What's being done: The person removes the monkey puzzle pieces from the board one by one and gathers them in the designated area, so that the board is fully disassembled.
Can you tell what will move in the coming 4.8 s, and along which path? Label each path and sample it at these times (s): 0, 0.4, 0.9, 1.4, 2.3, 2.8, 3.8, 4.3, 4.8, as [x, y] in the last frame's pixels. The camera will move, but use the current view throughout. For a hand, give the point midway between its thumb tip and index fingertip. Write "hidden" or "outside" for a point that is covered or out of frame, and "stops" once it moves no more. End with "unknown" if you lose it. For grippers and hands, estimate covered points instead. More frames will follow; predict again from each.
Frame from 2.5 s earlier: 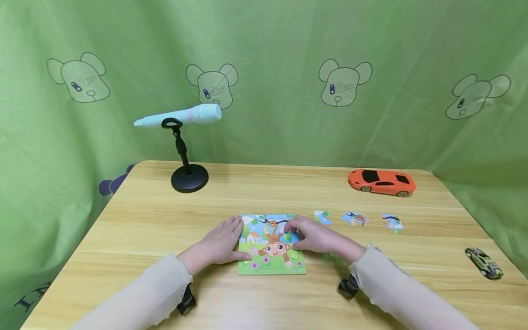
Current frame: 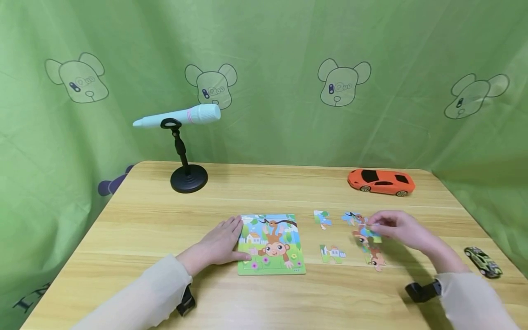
puzzle piece with monkey eye and tree: [366, 237] [403, 250] [411, 255] stops
green corner puzzle piece with flowers: [251, 263] [251, 263] [251, 263] [251, 263] [251, 263] [251, 263] [251, 259] [251, 256] [278, 258]
right hand: [380, 225] [416, 240] [421, 246] [417, 240] [296, 240] [270, 251] [266, 254] [268, 246] [296, 249]

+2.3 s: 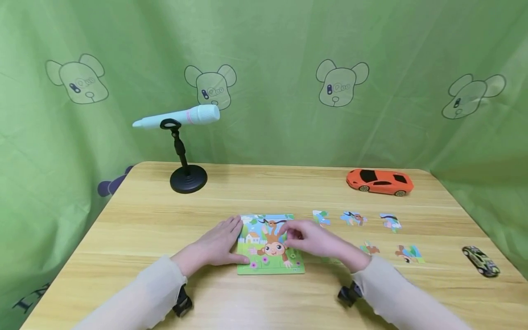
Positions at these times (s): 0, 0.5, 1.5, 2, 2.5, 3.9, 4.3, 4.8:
green corner puzzle piece with flowers: [250, 262] [250, 262] [251, 259] [250, 255] [277, 258] [341, 306] stops
right hand: [295, 240] [269, 250] [266, 253] [267, 246] [295, 248] [347, 279] [312, 258] [291, 254]

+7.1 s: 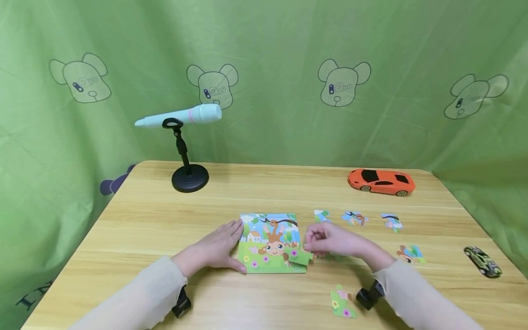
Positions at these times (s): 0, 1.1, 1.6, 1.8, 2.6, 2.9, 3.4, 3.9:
green puzzle piece with monkey chin: [300, 256] [389, 305] [392, 306] [392, 306] hidden hidden hidden hidden
right hand: [320, 247] [405, 291] [403, 280] [386, 267] [310, 247] [303, 250] stops

